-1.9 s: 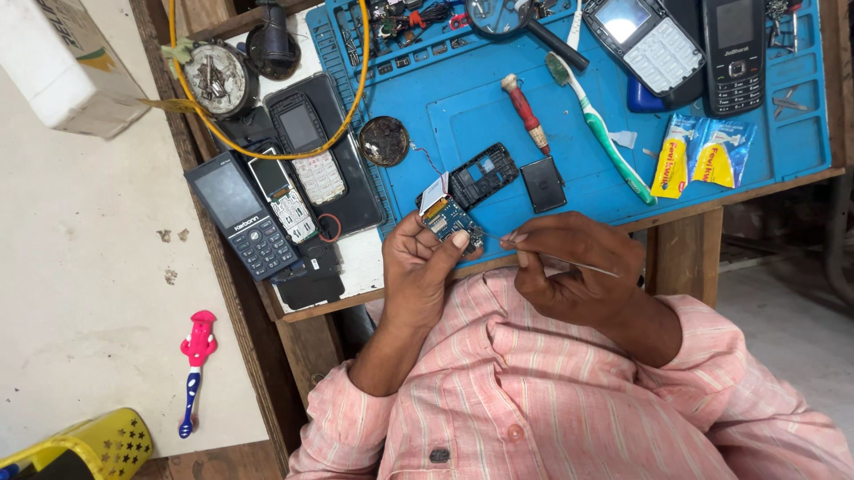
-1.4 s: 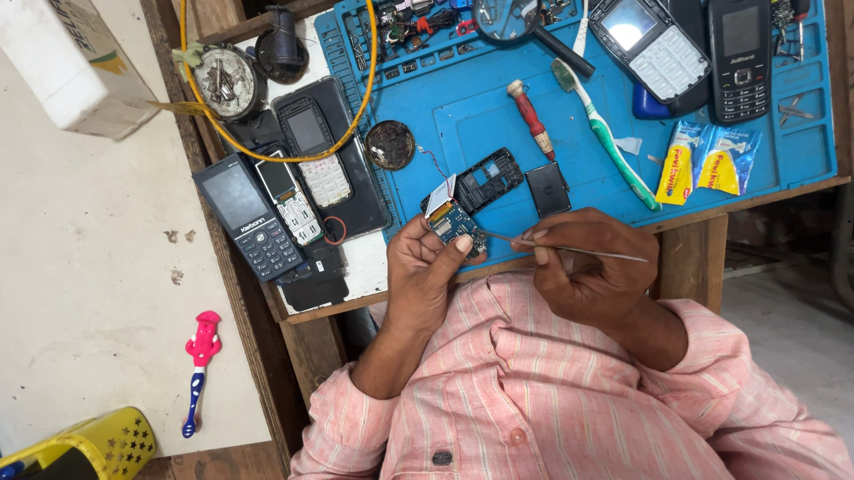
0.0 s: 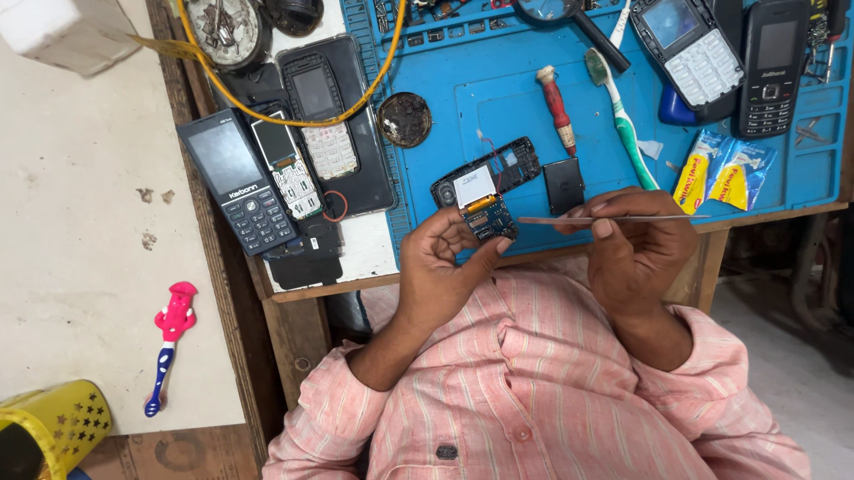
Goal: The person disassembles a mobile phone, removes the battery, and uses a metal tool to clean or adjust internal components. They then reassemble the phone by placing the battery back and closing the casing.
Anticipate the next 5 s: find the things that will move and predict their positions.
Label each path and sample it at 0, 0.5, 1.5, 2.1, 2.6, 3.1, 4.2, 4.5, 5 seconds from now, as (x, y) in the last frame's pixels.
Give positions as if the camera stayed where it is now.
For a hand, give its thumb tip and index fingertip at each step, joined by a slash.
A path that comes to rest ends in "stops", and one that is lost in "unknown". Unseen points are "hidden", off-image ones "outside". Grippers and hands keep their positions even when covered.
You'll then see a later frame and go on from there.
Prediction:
phone circuit board with screen: (484, 209) (485, 211) (459, 185) (454, 166) (457, 172) (466, 199) (501, 200) stops
metal tweezers: (611, 219) (601, 231) (598, 197) (632, 89) (587, 101) (597, 130) stops
left hand: (503, 244)/(493, 220) (504, 247)/(493, 217) (477, 221)/(464, 196) (466, 197)/(460, 166) (473, 203)/(463, 169) (485, 234)/(476, 203) (507, 243)/(494, 199) (509, 244)/(494, 199) (513, 248)/(499, 199)
right hand: (602, 215)/(607, 206) (592, 229)/(595, 221) (591, 200)/(595, 188) (623, 146)/(637, 104) (585, 138)/(595, 98) (807, 421)/(851, 413) (526, 233)/(531, 226) stops

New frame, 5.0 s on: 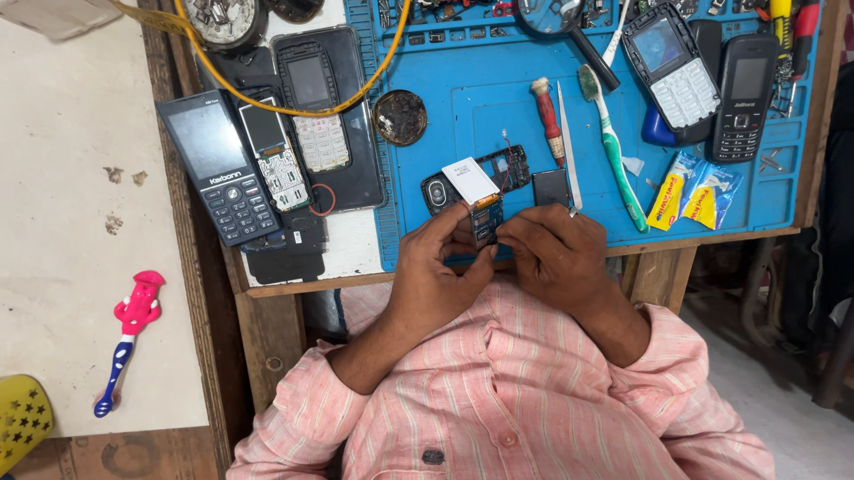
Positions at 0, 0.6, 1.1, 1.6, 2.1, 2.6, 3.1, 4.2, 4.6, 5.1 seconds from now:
phone circuit board with screen: (480, 204) (480, 204) (496, 196) (503, 199) (512, 195) (406, 197) (434, 234) (372, 263) (368, 272) (406, 251)
black phone housing: (491, 172) (491, 172) (491, 172) (491, 172) (491, 172) (418, 197) (355, 151) (403, 195) stops
small translucent glue cap: hidden hidden hidden hidden hidden (505, 171) hidden (519, 187) (520, 184) (598, 165)
left hand: (492, 248)/(481, 200) (491, 249)/(480, 195) (488, 249)/(479, 192) (487, 249)/(477, 197) (476, 249)/(461, 193) (371, 248)/(333, 173) (391, 280)/(385, 216) (396, 294)/(387, 265) (392, 292)/(385, 264) (406, 306)/(396, 298)
right hand: (500, 233)/(505, 226) (500, 234)/(504, 229) (509, 236)/(503, 228) (510, 240)/(502, 229) (670, 177)/(673, 168) (668, 173)/(678, 168) (491, 193)/(482, 169) (522, 192)/(520, 174) (527, 185)/(525, 169) (605, 157)/(603, 146)

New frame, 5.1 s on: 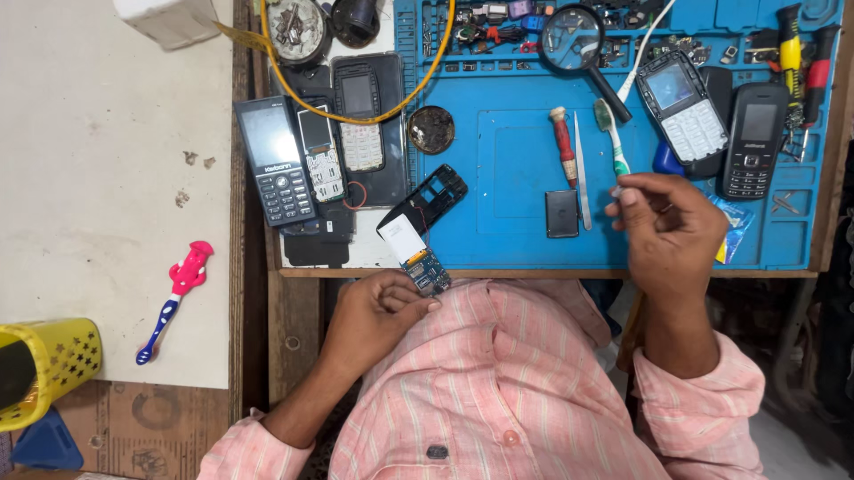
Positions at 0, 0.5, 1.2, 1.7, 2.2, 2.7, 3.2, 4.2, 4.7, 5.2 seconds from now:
phone circuit board with screen: (415, 257) (415, 257) (415, 257) (415, 257) (415, 257) (415, 257) (415, 257) (415, 257) (400, 275) (401, 270)
small translucent glue tube: (660, 197) (660, 197) (660, 197) (652, 196) (550, 258) (535, 257) (530, 259) (648, 187) stops
small translucent glue cap: (617, 193) (614, 242) (504, 265) (506, 251) (511, 251) (515, 255) (515, 259) (636, 178) stops
left hand: (429, 308)/(420, 301) (512, 308)/(513, 261) (514, 278)/(512, 252) (516, 259)/(513, 244) (528, 266)/(520, 243) (535, 268)/(524, 249) (537, 268)/(525, 257) (381, 266)/(369, 212) (368, 252)/(354, 215) (402, 223)/(395, 182)
right hand: (624, 187)/(622, 177) (626, 246)/(623, 236) (655, 218)/(655, 213) (657, 206)/(663, 188) (564, 264)/(570, 249) (556, 262)/(557, 249) (555, 261)/(553, 251) (667, 193)/(680, 184) (429, 329)/(447, 275) (440, 297)/(451, 256)

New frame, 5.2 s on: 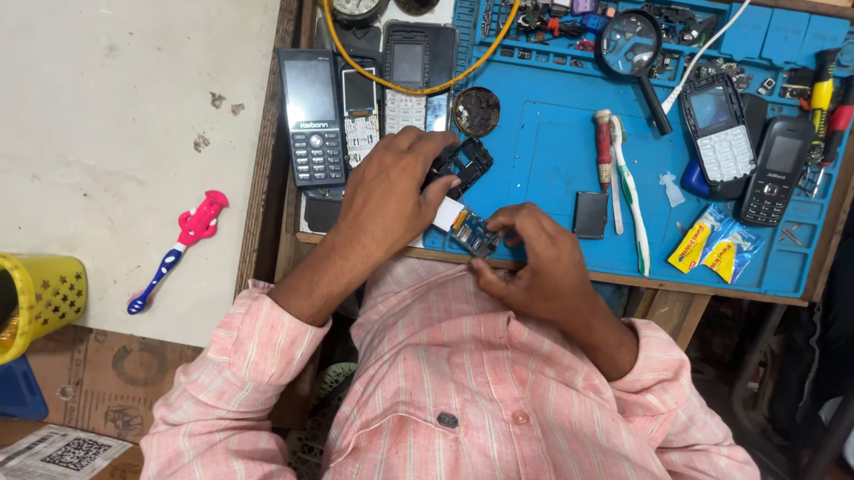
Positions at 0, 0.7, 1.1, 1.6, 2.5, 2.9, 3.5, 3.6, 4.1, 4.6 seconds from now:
phone circuit board with screen: (463, 224) (489, 192) (493, 191) (504, 203) (527, 208) (556, 199) (563, 203) (566, 204) (583, 200) (579, 203)
black phone housing: (459, 168) (458, 179) (460, 174) (462, 180) (488, 173) (510, 189) (516, 190) (520, 190) (535, 191) (533, 197)
left hand: (452, 184)/(452, 141) (428, 195)/(462, 180) (425, 215)/(457, 185) (483, 245)/(470, 173) (480, 232)/(489, 177) (515, 273)/(512, 200) (505, 225)/(516, 168) (515, 206)/(522, 160) (542, 181)/(546, 150) (543, 185)/(544, 153)
right hand: (474, 265)/(492, 225) (522, 192)/(522, 177) (533, 183)/(525, 175) (526, 213)/(537, 201) (546, 160)/(530, 152) (563, 152)/(554, 138) (573, 158)/(563, 144) (574, 158)/(564, 143) (577, 160)/(582, 144) (568, 167)/(570, 151)

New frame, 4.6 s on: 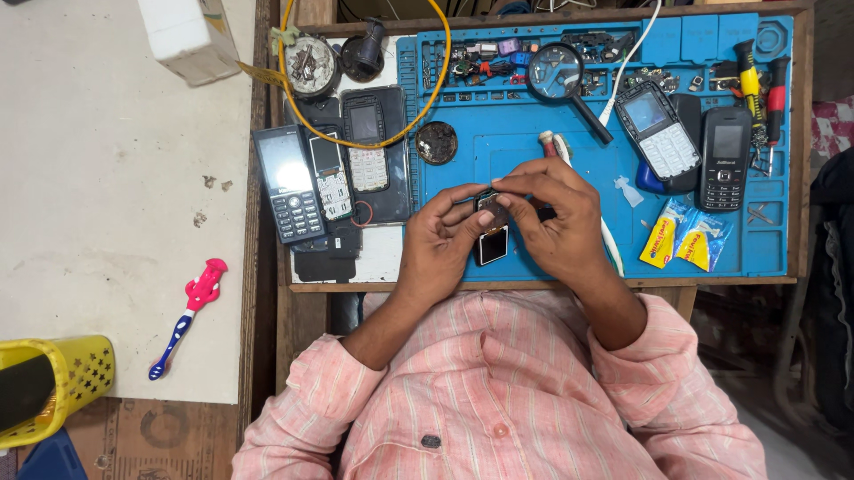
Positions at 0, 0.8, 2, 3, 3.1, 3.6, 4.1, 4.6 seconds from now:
phone circuit board with screen: (492, 228) (498, 230) (498, 230) (469, 211) (470, 207) (511, 274) hidden hidden
black phone housing: (491, 225) (497, 226) (496, 226) (470, 212) (474, 209) (514, 274) (459, 236) (448, 235)
left hand: (487, 214)/(486, 185) (486, 210)/(480, 201) (488, 209)/(488, 189) (450, 187)/(445, 171) (445, 184)/(438, 167) (511, 313)/(500, 269) (444, 215)/(477, 210) (417, 218)/(471, 206)
right hand: (503, 195)/(500, 181) (506, 204)/(509, 191) (507, 227)/(507, 201) (518, 230)/(516, 183) (512, 256)/(512, 193) (543, 279)/(525, 254) (589, 249)/(593, 210) (576, 230)/(584, 214)

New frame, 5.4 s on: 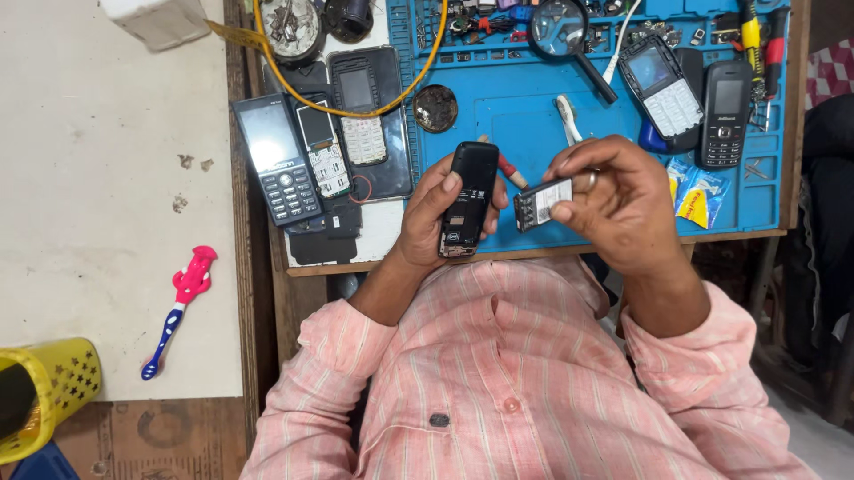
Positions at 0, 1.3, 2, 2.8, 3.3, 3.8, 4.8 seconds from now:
black phone battery: (543, 204) (513, 252) hidden hidden (533, 236) hidden hidden
left hand: (447, 176)/(496, 173) (464, 187)/(488, 178) (473, 189)/(493, 183) (479, 187)/(490, 196) (470, 189)/(494, 182) (475, 188)/(491, 192) (462, 185)/(484, 178)
right hand: (559, 209)/(569, 173) (480, 254)/(491, 235) (488, 240)/(493, 228) (489, 245)/(491, 233) (494, 239)/(504, 225) (487, 243)/(495, 231) (480, 261)/(485, 237)

